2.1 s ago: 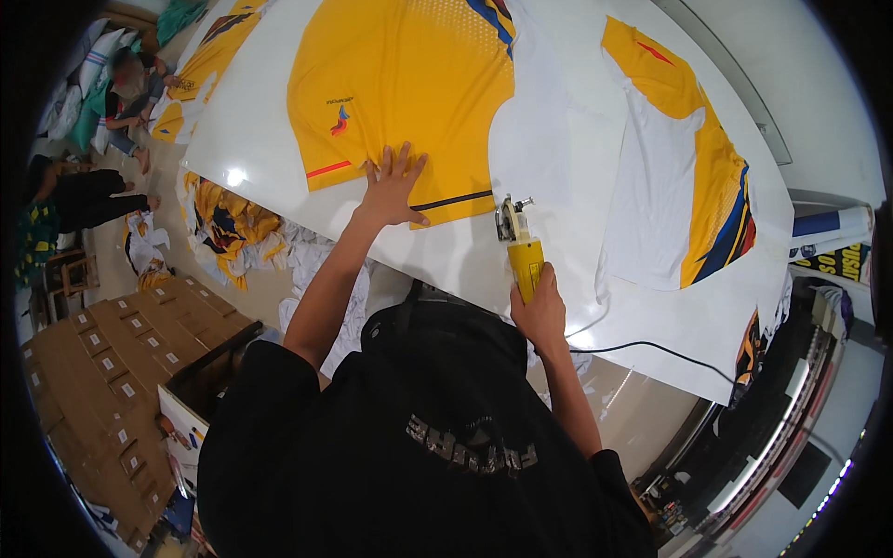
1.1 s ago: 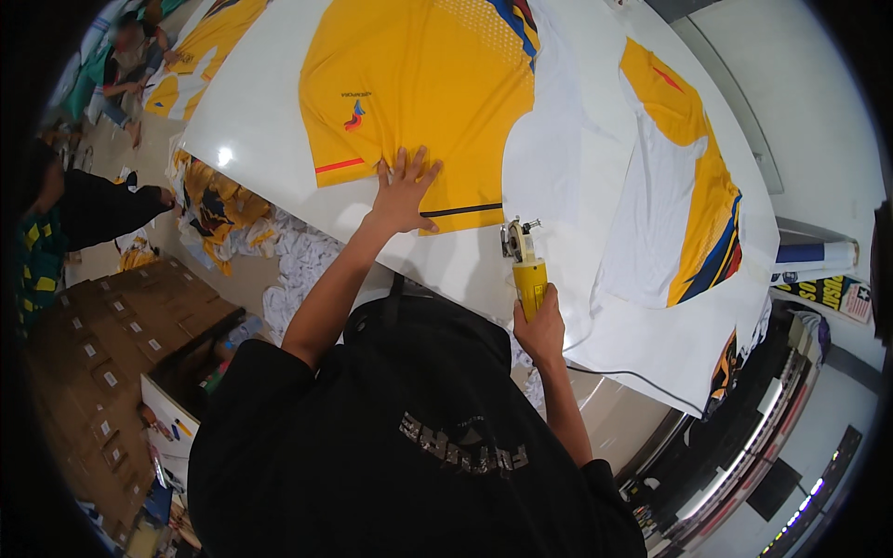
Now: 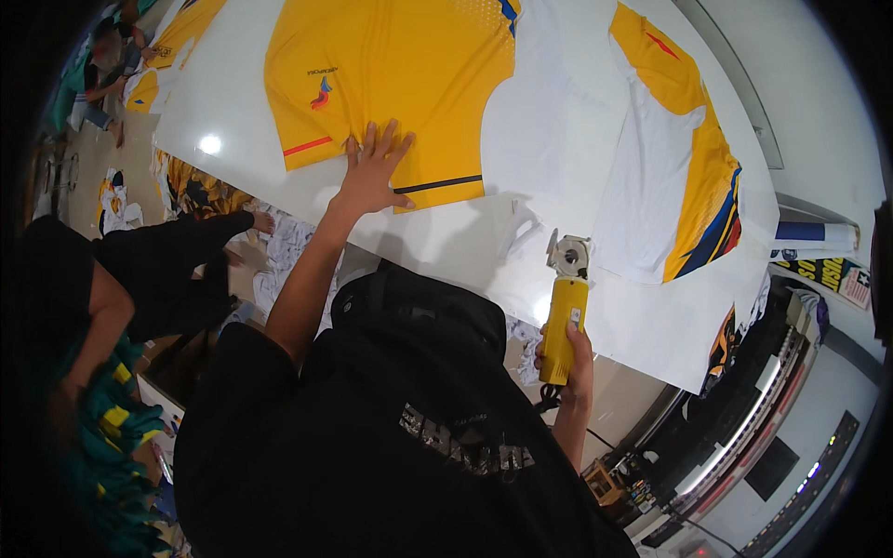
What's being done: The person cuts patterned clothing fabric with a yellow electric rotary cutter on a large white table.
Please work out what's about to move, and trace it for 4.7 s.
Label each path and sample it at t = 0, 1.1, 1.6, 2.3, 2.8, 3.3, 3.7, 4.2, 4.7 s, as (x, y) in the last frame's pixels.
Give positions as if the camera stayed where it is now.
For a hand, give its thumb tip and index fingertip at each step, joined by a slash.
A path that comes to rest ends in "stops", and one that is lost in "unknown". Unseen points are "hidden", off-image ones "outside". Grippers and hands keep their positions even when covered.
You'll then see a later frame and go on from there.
yellow electric rotary cutter: (565, 307) (508, 241) (509, 253) (512, 269) (513, 263) (514, 237) (510, 211) (502, 162) (506, 135)
yellow jersey panel with flame logo: hidden hidden (397, 98) (400, 119) (398, 124) (399, 126) (405, 113) (392, 65) (386, 42)
right hand: (566, 327)/(554, 321) (496, 273)/(527, 252) (493, 282)/(526, 261) (494, 297)/(530, 271) (493, 290)/(530, 262) (493, 267)/(531, 237) (489, 238)/(523, 219) (485, 191)/(514, 180) (482, 159)/(514, 159)

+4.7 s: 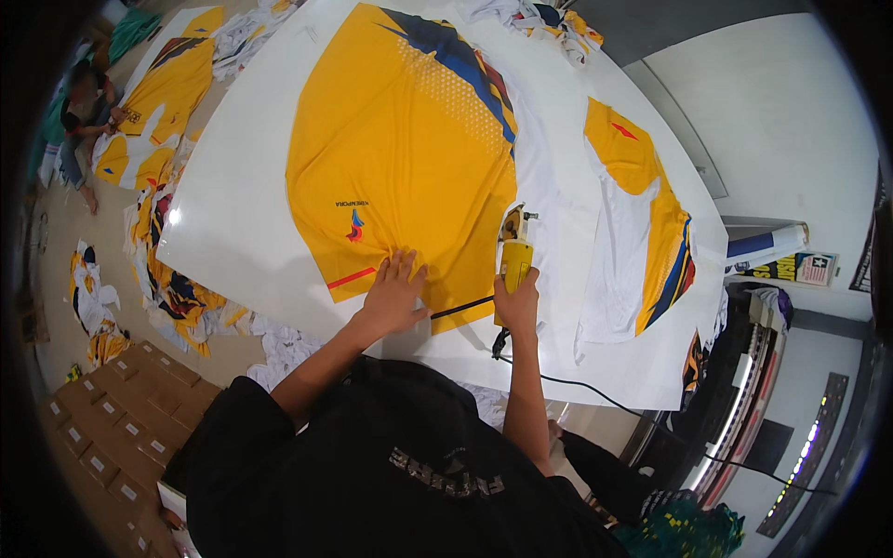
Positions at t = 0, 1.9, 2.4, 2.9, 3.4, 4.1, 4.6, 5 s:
yellow electric rotary cutter: (516, 254) (493, 330) (496, 321) (495, 303) (496, 233) (493, 135) (498, 84) (546, 234)
yellow jersey panel with flame logo: (407, 165) (371, 203) (370, 205) (370, 206) (367, 205) (367, 193) (363, 196) (373, 257)
left hand: (426, 312)/(422, 267) (419, 272)/(401, 216) (412, 294)/(401, 223) (412, 294)/(402, 223) (415, 297)/(405, 227) (418, 301)/(408, 232) (416, 307)/(412, 265) (375, 316)/(369, 295)
right hand: (500, 277)/(523, 273) (486, 358)/(508, 342) (488, 349)/(513, 330) (486, 330)/(511, 311) (487, 262)/(509, 248) (484, 157)/(507, 151) (489, 102)/(512, 98) (532, 243)/(552, 236)

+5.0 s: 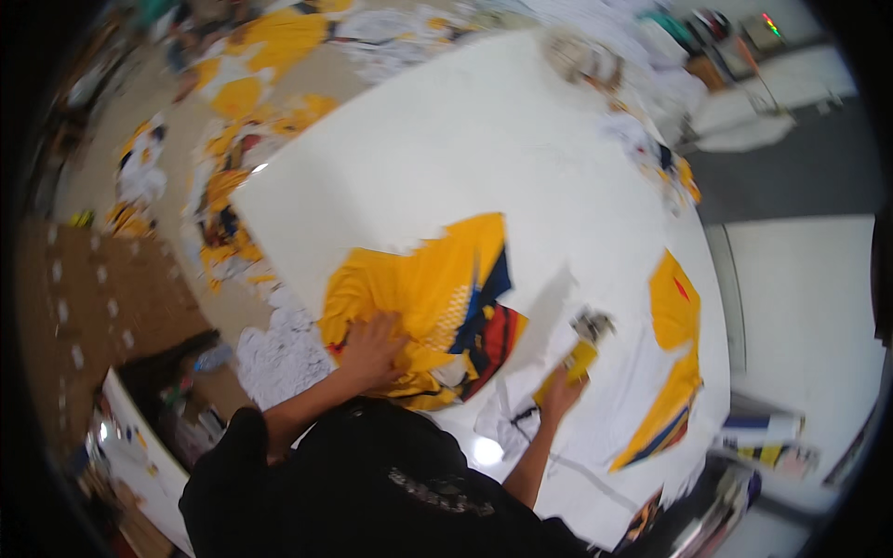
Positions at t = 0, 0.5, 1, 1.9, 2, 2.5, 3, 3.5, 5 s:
yellow electric rotary cutter: (576, 359) (560, 368) (567, 373) (560, 487) (558, 491) (561, 483) (594, 478) hidden (593, 481)
yellow jersey panel with flame logo: (426, 314) (234, 207) (234, 223) stops
yellow GEMAR jersey panel: (670, 402) (670, 402) (670, 402) (670, 402) (670, 402) (640, 395) (595, 380) (537, 397) (643, 350)
yellow sleeve piece with white fabric: (674, 303) (674, 303) (674, 303) (674, 303) (674, 303) (646, 290) (610, 282) (559, 334) (690, 205)
white fabric offcut: (502, 416) (502, 416) (500, 427) (496, 447) (513, 455) (483, 461) stops
left hand: (403, 364)/(406, 344) (248, 194)/(234, 179) unknown
right hand: (562, 362)/(580, 362) (541, 381)/(556, 380) (545, 398)/(555, 394) (568, 500)/(565, 501) (568, 501)/(564, 501) (576, 494)/(568, 493) (600, 480)/(602, 488) (542, 468)/(537, 464) (633, 460)/(645, 448)

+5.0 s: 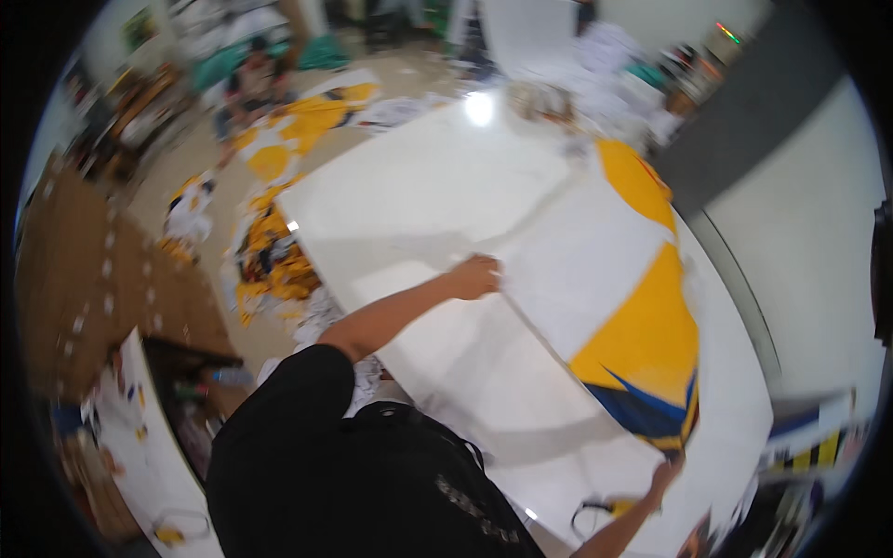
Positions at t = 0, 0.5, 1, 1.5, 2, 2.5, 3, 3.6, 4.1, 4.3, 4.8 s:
yellow electric rotary cutter: (622, 508) (622, 508) (622, 508) (622, 508) (628, 503) (600, 517) (516, 502) (528, 474) (549, 443) (562, 424) (588, 375)
yellow GEMAR jersey panel: (649, 349) (635, 366) (625, 374) stops
yellow sleeve piece with white fabric: (638, 184) (631, 228) (604, 229) (602, 236) (596, 241) (588, 247) stops
left hand: (490, 296)/(496, 290) (475, 336)/(481, 311) (449, 371)/(452, 348) (440, 374)/(445, 353) (433, 385)/(437, 359) (469, 378)/(477, 344) (462, 394)/(481, 344) unknown
right hand: (664, 467)/(675, 451) (603, 445)/(622, 433) (588, 456)/(602, 444) (589, 466)/(598, 464) (629, 500)/(622, 512) (595, 521)/(589, 520) (500, 516)/(528, 518) (510, 485)/(542, 479) (533, 454)/(561, 450) (545, 437)/(573, 433) (572, 388)/(599, 384)

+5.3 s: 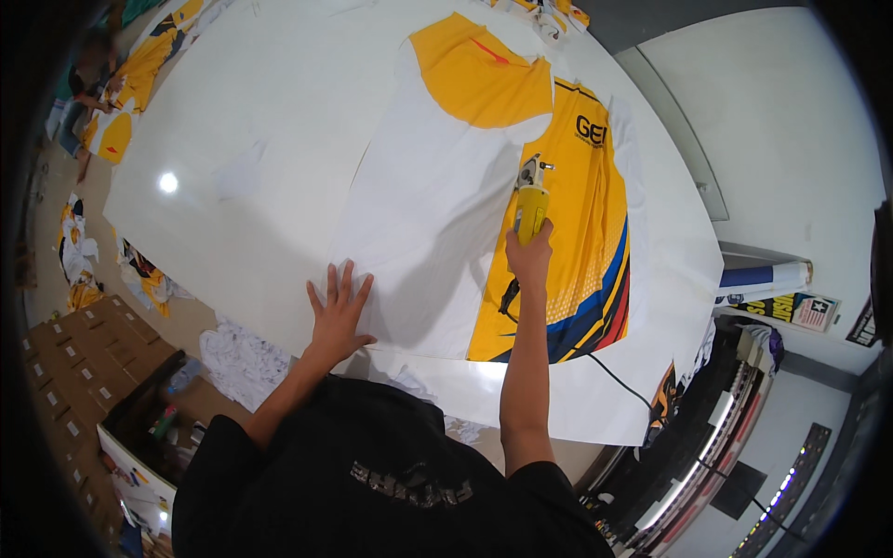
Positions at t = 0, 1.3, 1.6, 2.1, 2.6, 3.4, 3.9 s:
yellow electric rotary cutter: (532, 204) (599, 355) (530, 350) (494, 303) (507, 281) (536, 238) (537, 206)
yellow GEMAR jersey panel: (569, 237) (562, 269) (572, 268) stops
yellow sleeve piece with white fabric: (481, 77) (427, 169) (421, 193) (408, 190) (405, 185) (413, 190) (416, 195)
left hand: (372, 344)/(369, 278) (381, 238)/(361, 203) (411, 269)/(395, 217) (392, 288)/(409, 222) (393, 290)/(411, 222) (381, 287)/(402, 217) (381, 289)/(401, 217)
right hand: (512, 231)/(544, 219) (575, 366)/(586, 362) (505, 374)/(532, 365) (468, 326)/(501, 322) (480, 300)/(516, 300) (519, 264)/(549, 244) (527, 234)/(551, 207)

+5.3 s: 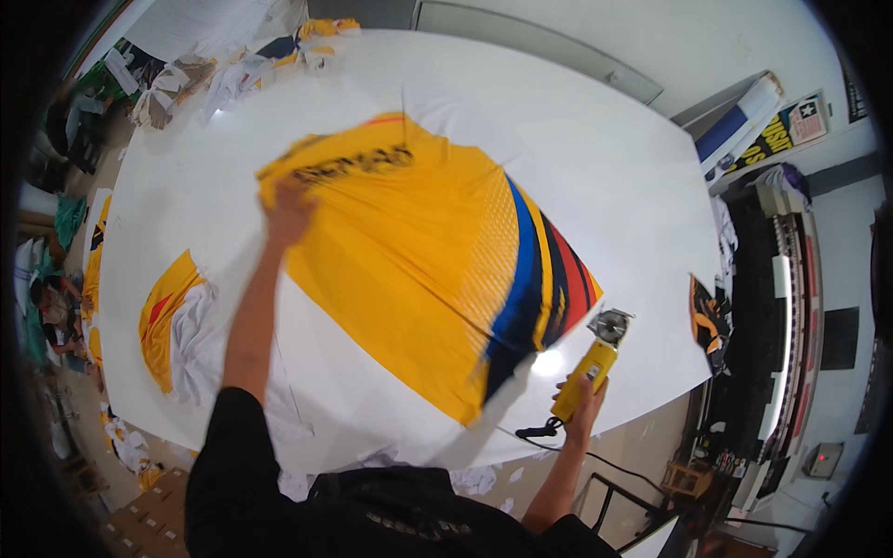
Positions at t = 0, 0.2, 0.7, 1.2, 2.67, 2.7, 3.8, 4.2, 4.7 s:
yellow electric rotary cutter: (592, 365) (581, 380) (528, 370) (493, 439) (457, 385) (456, 378) (458, 223) (466, 240) (448, 221)
yellow GEMAR jersey panel: (426, 258) (380, 240) (346, 266) (341, 293) (336, 302) (336, 301) (336, 287) stops
left hand: (336, 207)/(322, 183) (273, 201)/(249, 182) (280, 383)/(282, 322) (378, 400)/(367, 338) (372, 425)/(369, 365) (372, 425)/(369, 365) (355, 444)/(357, 387) unknown
right hand: (589, 384)/(594, 379) (570, 384)/(574, 380) (514, 387)/(533, 376) (481, 464)/(510, 449) (446, 413)/(471, 398) (446, 406)/(470, 392) (459, 251)/(480, 230) (476, 268)/(488, 240) (456, 251)/(471, 223)

